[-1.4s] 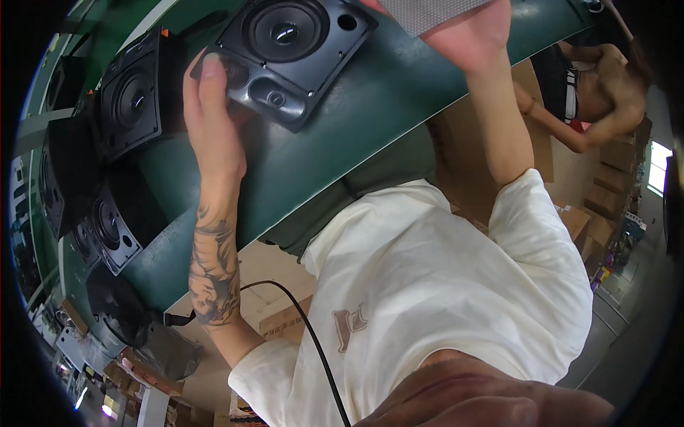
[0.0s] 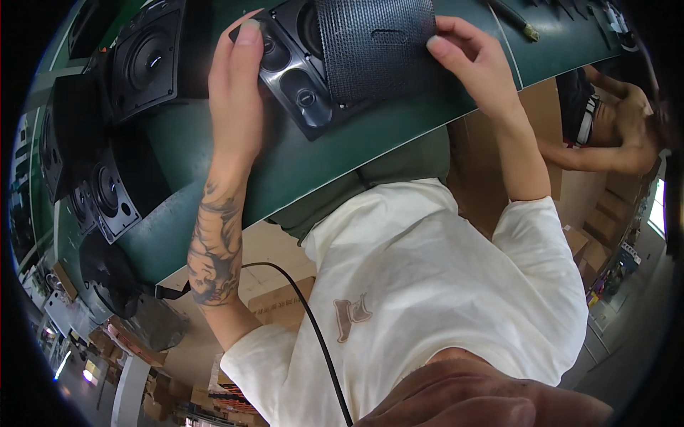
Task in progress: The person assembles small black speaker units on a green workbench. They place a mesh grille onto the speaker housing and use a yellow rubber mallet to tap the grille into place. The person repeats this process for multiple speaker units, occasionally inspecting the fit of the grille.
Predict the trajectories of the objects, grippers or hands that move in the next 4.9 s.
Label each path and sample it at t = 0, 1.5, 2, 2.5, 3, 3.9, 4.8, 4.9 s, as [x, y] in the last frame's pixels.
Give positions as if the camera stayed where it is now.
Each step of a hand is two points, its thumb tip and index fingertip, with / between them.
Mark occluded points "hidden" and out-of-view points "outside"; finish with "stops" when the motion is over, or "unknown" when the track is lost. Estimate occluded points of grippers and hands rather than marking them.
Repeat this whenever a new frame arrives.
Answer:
black speaker housing: [305, 62] [305, 91] [297, 66] [314, 58] [332, 61] [300, 84] [329, 95] [326, 96]
black mesh grille: [376, 43] [351, 81] [327, 51] [333, 47] [338, 47] [320, 80] [354, 82] [350, 82]
left hand: [242, 32]/[265, 18] [206, 21]/outside [267, 44]/[216, 12] [253, 46]/outside [310, 96]/outside [322, 126]/outside [334, 100]/outside [340, 104]/outside
right hand: [431, 40]/[422, 21] outside outside outside [401, 74]/outside [388, 55]/outside [404, 49]/outside [403, 48]/outside

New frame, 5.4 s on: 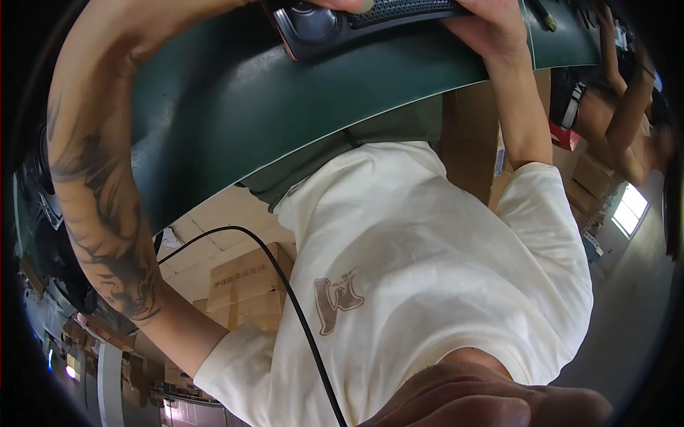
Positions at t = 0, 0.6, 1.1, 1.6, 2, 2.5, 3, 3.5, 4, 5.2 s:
black speaker housing: [353, 21] [359, 16] [355, 23] [358, 19] [352, 22] [368, 26] [374, 26] [366, 7] [345, 1] outside
black mesh grille: [395, 9] [404, 9] [390, 17] [392, 17] [388, 18] [395, 23] [385, 20] [381, 3] outside outside
left hand: [364, 88]/outside [369, 25]/outside [350, 28]/outside [310, 23]/outside [286, 14]/outside unknown
right hand: outside outside outside outside outside [480, 3]/outside [500, 3]/outside [478, 21]/outside [455, 30]/outside outside

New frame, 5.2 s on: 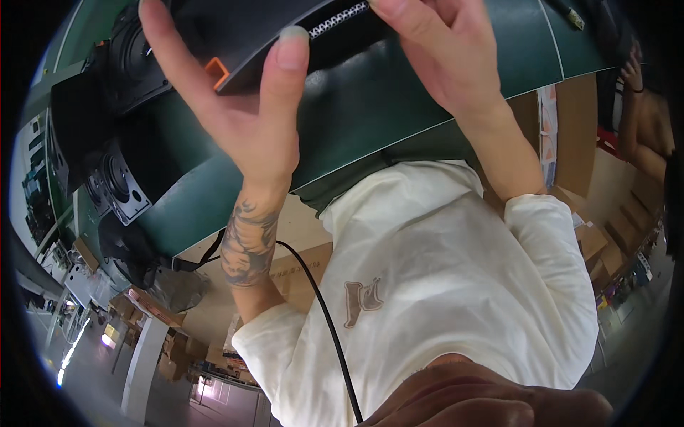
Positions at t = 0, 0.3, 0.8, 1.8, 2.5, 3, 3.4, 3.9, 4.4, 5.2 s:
black speaker housing: [273, 27] [262, 44] [269, 45] [308, 39] [330, 38] [332, 36] [329, 45] [347, 51] [336, 33] [326, 26]
black mesh grille: [337, 18] hidden hidden [326, 23] [340, 21] [344, 20] [341, 32] [367, 36] [353, 17] [346, 7]
yellow and black rubber mallet: hidden hidden hidden hidden hidden outside [497, 70] [506, 19] [508, 27] outside
left hand: [283, 35]/[152, 18] [299, 39]/[155, 16] [334, 11]/outside [245, 12]/[222, 1] [255, 3]/outside [257, 4]/outside [255, 4]/outside outside outside [375, 120]/[398, 83]
right hand: outside outside outside outside outside outside [479, 65]/outside [514, 44]/[502, 8] [527, 51]/[522, 31] outside

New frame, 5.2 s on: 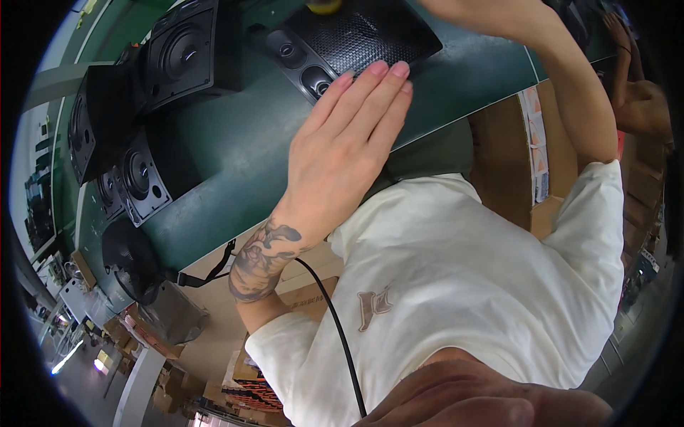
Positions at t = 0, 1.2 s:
black speaker housing: [347, 45] [365, 31]
yellow and black rubber mallet: [331, 5] [498, 26]
left hand: [388, 125]/[407, 90] [363, 77]/outside
right hand: outside [481, 41]/outside

